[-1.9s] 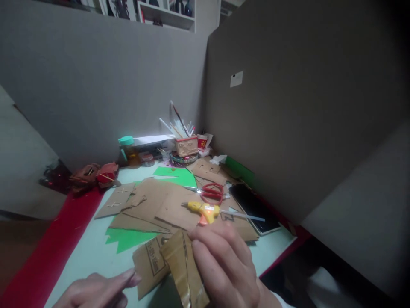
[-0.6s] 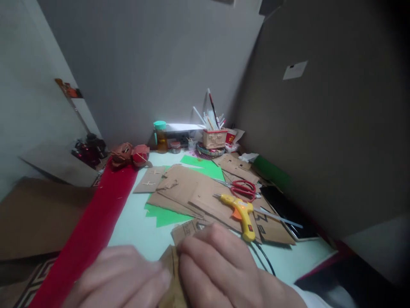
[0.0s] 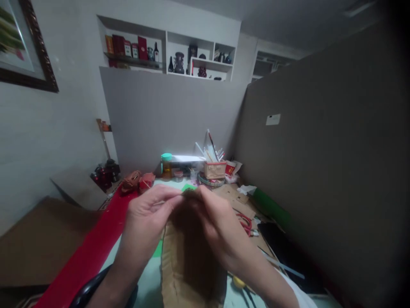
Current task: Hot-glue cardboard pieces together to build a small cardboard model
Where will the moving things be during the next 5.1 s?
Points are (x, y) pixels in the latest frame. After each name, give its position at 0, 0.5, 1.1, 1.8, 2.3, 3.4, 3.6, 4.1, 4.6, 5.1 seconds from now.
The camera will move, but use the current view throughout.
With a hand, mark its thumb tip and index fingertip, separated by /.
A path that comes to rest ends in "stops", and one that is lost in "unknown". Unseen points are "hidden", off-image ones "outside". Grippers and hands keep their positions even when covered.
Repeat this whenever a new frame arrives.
boat-shaped brown cardboard model: (190, 257) (217, 220) (213, 215) (211, 214) (210, 212) (215, 205) (216, 204) (217, 203) (216, 203) (223, 199)
left hand: (185, 194)/(188, 195) (208, 180)/(211, 181) (206, 178)/(207, 181) (206, 179)/(205, 180) (206, 179)/(205, 179) (211, 178)/(211, 174) (211, 179)/(211, 176) (206, 172)/(207, 172) (202, 169)/(191, 163) (201, 164)/(194, 159)
right hand: (194, 202)/(194, 213) (216, 180)/(215, 189) (213, 180)/(214, 190) (211, 180)/(214, 189) (211, 182)/(212, 189) (217, 180)/(215, 189) (219, 180)/(216, 189) (222, 183)/(222, 191) (223, 178)/(225, 187) (226, 170)/(218, 173)

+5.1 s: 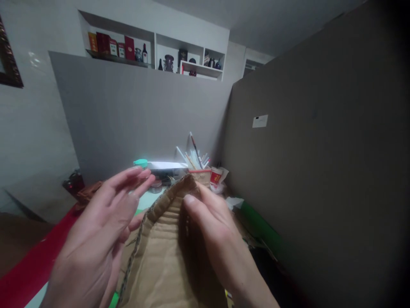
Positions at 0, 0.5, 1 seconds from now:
boat-shaped brown cardboard model: (167, 252) (173, 259) (189, 271)
left hand: (142, 183)/(141, 173) (143, 196)/(140, 193) (155, 201)/(155, 203)
right hand: (183, 192)/(168, 198) (183, 219)/(175, 219) (198, 231)/(189, 238)

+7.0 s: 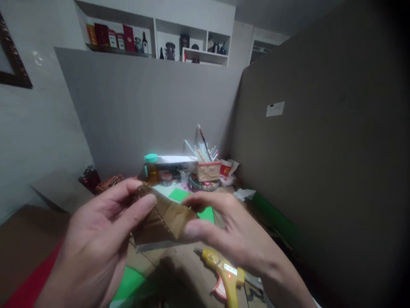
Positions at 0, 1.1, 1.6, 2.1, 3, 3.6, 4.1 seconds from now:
boat-shaped brown cardboard model: (161, 222) (139, 215) hidden hidden (133, 224) (155, 229) (162, 222)
left hand: (162, 190)/(159, 189) (138, 187)/(132, 188) unknown
right hand: (177, 222)/(180, 223) (233, 184)/(233, 218) unknown

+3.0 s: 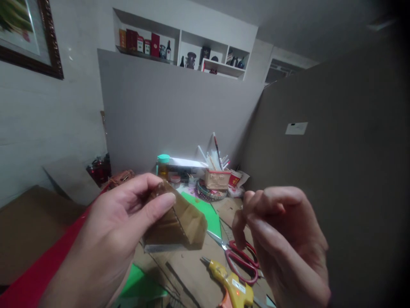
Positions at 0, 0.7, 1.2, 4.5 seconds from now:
boat-shaped brown cardboard model: (174, 222) (194, 231) (196, 226) (199, 237)
left hand: (182, 190)/(175, 189) (205, 208)/(190, 199) unknown
right hand: (255, 210)/(260, 213) (203, 243)/(221, 220) (213, 240)/(223, 227) (222, 216)/(218, 187)

